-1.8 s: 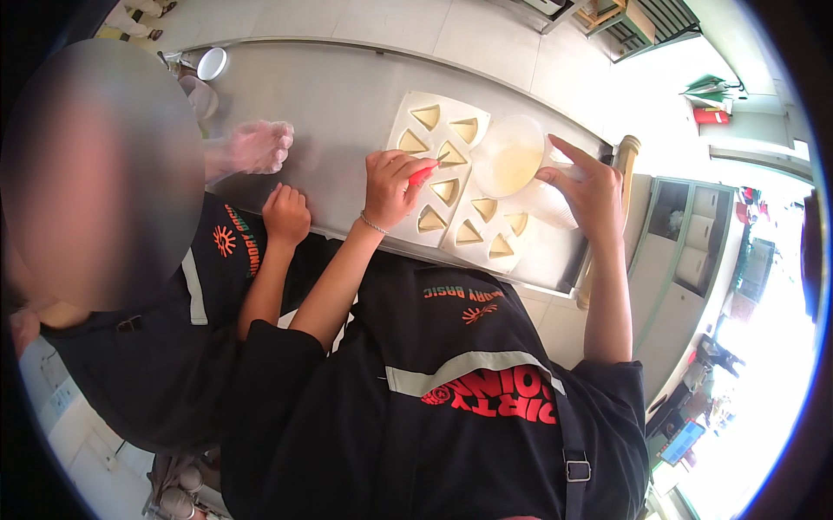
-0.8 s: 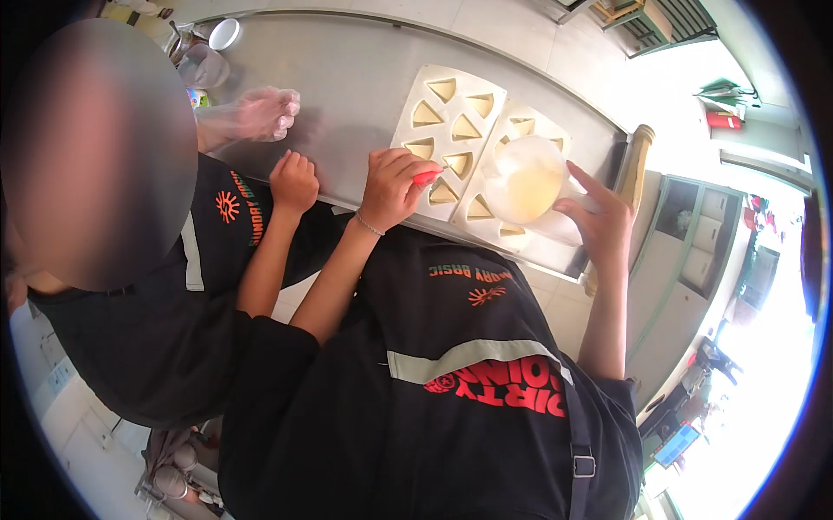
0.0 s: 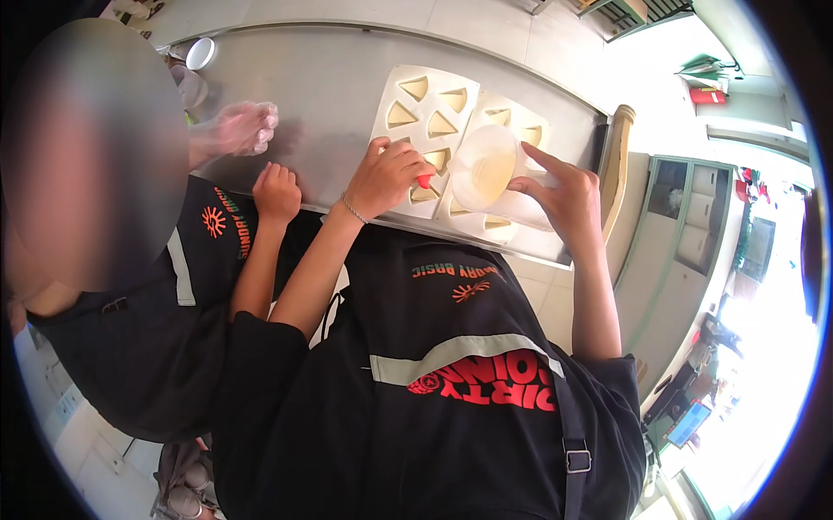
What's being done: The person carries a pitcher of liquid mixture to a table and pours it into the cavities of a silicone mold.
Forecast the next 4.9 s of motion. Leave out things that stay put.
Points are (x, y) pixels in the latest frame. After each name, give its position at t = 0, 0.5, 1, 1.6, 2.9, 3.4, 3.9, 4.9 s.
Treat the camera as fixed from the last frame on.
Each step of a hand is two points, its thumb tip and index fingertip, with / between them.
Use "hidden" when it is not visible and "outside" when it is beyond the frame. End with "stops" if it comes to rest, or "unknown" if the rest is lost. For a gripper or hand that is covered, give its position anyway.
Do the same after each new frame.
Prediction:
red-handled metal pick tool: (426, 179) (419, 183) (418, 183) (415, 184) (421, 182) (426, 189) (413, 192) (402, 188)

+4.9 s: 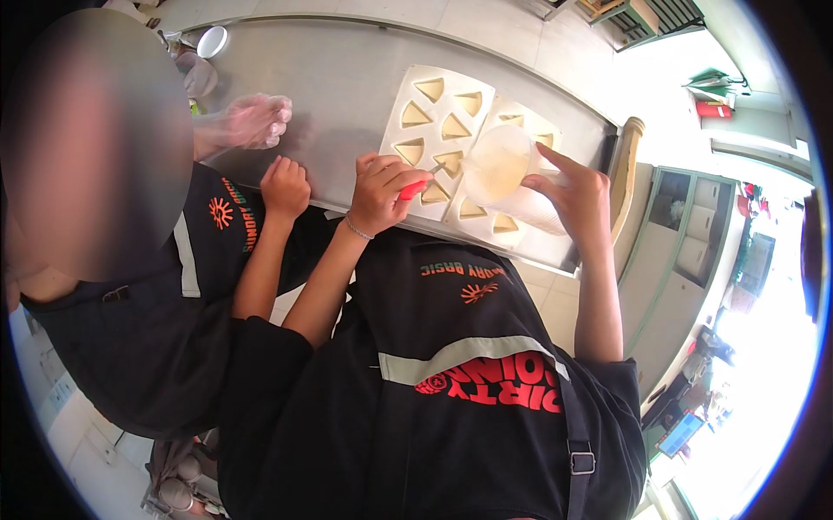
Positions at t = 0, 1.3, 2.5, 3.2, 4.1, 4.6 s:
translucent plastic pitcher: (506, 169) (461, 144) (456, 153) (457, 157) (488, 145) (485, 145)
red-handled metal pick tool: (415, 188) (408, 159) (395, 183) (394, 183) (388, 177) (401, 179)
left hand: (419, 183)/(430, 177) (403, 166)/(410, 160) (386, 178)/(403, 170) (383, 178)/(402, 170) (379, 174)/(398, 165) (395, 177)/(407, 169)
right hand: (523, 182)/(543, 147) (475, 157)/(493, 115) (467, 161)/(488, 118) (469, 169)/(484, 123) (513, 152)/(531, 114) (512, 154)/(530, 115)

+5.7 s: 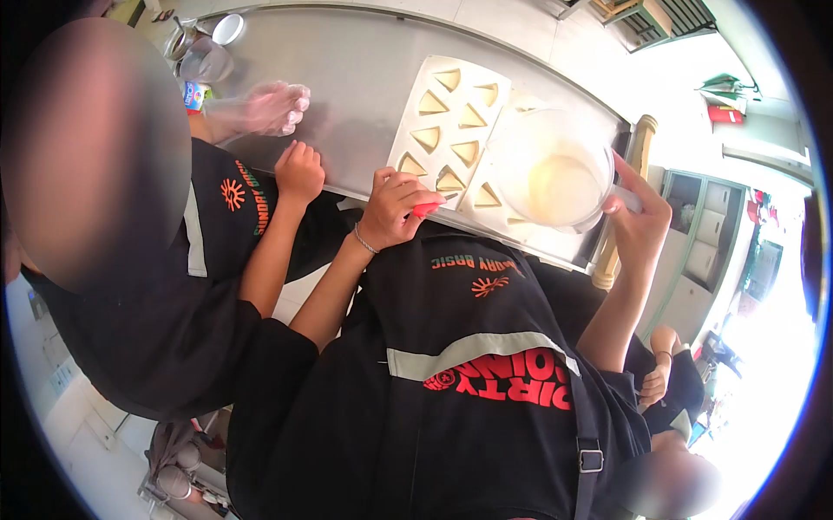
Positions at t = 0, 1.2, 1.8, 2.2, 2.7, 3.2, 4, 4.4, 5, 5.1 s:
translucent plastic pitcher: (557, 170) (519, 194) (502, 197) (498, 190) (495, 186) (499, 189) (499, 189) (541, 196) (558, 192) (556, 192)
left hand: (431, 204)/(441, 201) (426, 193)/(440, 190) (424, 196)/(439, 193) (425, 196)/(435, 193) (420, 197)/(431, 194) (414, 196)/(429, 192) (428, 197)/(439, 195) stops
right hand: (594, 203)/(611, 153) (540, 220)/(563, 173) (517, 218)/(538, 173) (510, 207)/(532, 162) (505, 202)/(530, 158) (511, 203)/(535, 161) (514, 205)/(537, 164) (567, 221)/(590, 178) (588, 222)/(608, 180) (585, 223)/(605, 180)

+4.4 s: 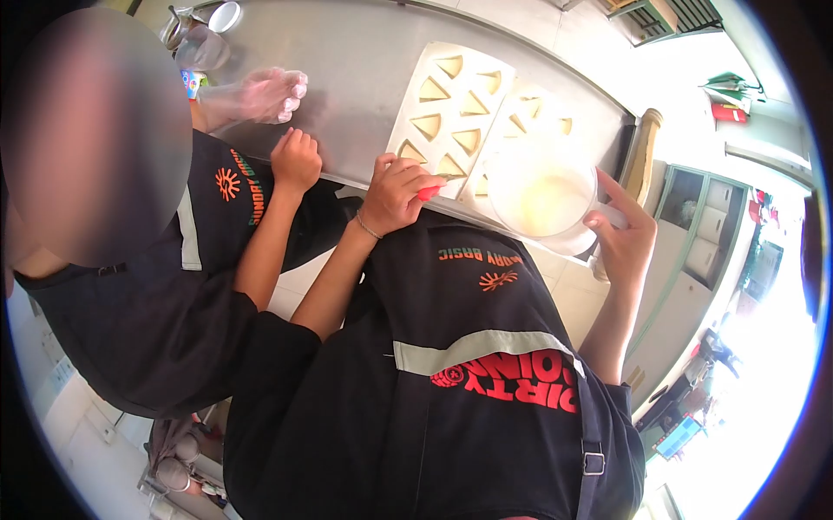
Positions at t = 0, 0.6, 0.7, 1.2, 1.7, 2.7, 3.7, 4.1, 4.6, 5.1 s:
translucent plastic pitcher: (545, 188) (563, 184) (561, 185) (543, 179) (512, 168) (449, 156) (442, 157) (445, 157) (447, 158) (477, 151)
red-handled metal pick tool: (429, 191) (421, 191) (424, 191) (384, 188) (385, 167) (385, 180) (386, 178) (385, 178) (385, 180) (374, 185)
left hand: (430, 187)/(442, 183) (423, 186)/(436, 182) (424, 189)/(436, 184) (391, 182)/(395, 178) (387, 170)/(392, 166) (386, 178)/(393, 170) (386, 175)/(393, 168) (385, 177)/(394, 168) (386, 177)/(393, 169) (379, 180)/(385, 171)
right hand: (572, 215)/(596, 171) (593, 217)/(615, 174) (590, 217)/(612, 174) (574, 211)/(596, 161) (543, 188)/(563, 139) (464, 169)/(481, 120) (454, 170)/(473, 123) (455, 171)/(475, 123) (458, 171)/(475, 124) (503, 163)/(518, 117)

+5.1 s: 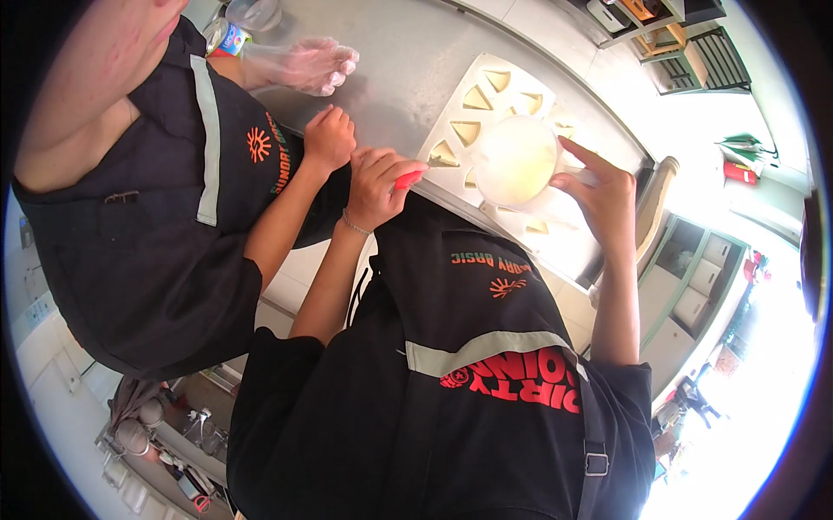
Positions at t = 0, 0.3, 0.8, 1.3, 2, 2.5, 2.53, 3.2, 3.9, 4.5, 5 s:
translucent plastic pitcher: (521, 165) (561, 168) (622, 184) (646, 229) (621, 211) (607, 180) (607, 180) (609, 176) (589, 204) (588, 209) (583, 218)
red-handled metal pick tool: (410, 178) (415, 178) (417, 178) (511, 193) (538, 161) (532, 151) (532, 151) (529, 157) (511, 178) (509, 178) (495, 195)
left hand: (415, 174)/(424, 167) (418, 175)/(428, 168) (421, 175)/(431, 168) (514, 189)/(527, 185) (544, 161)/(555, 154) (535, 153)/(546, 147) (535, 153)/(547, 148) (533, 159)/(544, 152) (519, 181)/(524, 173) (518, 183)/(525, 175) (503, 198)/(509, 190)
right hand: (544, 181)/(563, 141) (587, 190)/(609, 153) (667, 214)/(673, 187) (660, 249)/(678, 236) (634, 224)/(652, 207) (613, 188)/(631, 169) (612, 187)/(630, 168) (616, 184)/(634, 164) (596, 221)/(616, 193) (595, 226)/(615, 199) (589, 235)/(610, 205)

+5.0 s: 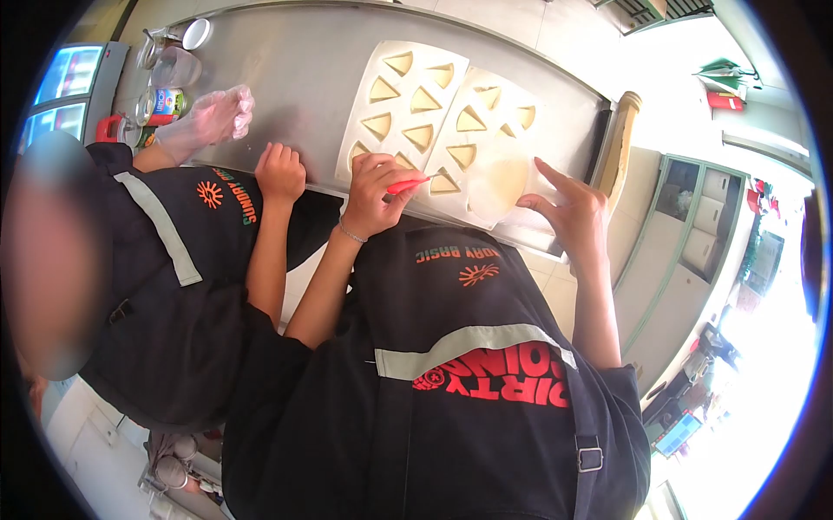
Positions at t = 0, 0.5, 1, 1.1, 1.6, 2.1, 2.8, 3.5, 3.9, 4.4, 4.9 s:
translucent plastic pitcher: (508, 186) (495, 203) (491, 207) (491, 208) (488, 205) (516, 215) (614, 170) (502, 68) (486, 63) (487, 61) (511, 68)
red-handled metal pick tool: (407, 185) (406, 193) (406, 198) (405, 199) (400, 195) (400, 195) (395, 103) (379, 107) (354, 136) (346, 148) (353, 150)
left hand: (418, 185)/(421, 176) (416, 195)/(418, 189) (417, 200)/(421, 193) (415, 200)/(419, 193) (411, 198)/(413, 189) (412, 198)/(415, 187) (407, 105)/(409, 97) (386, 108)/(389, 92) (358, 139)/(358, 123) (349, 149)/(346, 135) (362, 148)/(358, 134)
right hand: (517, 203)/(541, 162) (503, 220)/(526, 177) (498, 224)/(524, 180) (498, 224)/(524, 180) (497, 223)/(523, 178) (537, 239)/(561, 196) (649, 208)/(660, 173) (517, 79)/(531, 43) (496, 70)/(514, 38) (500, 66)/(517, 35) (536, 74)/(555, 50)

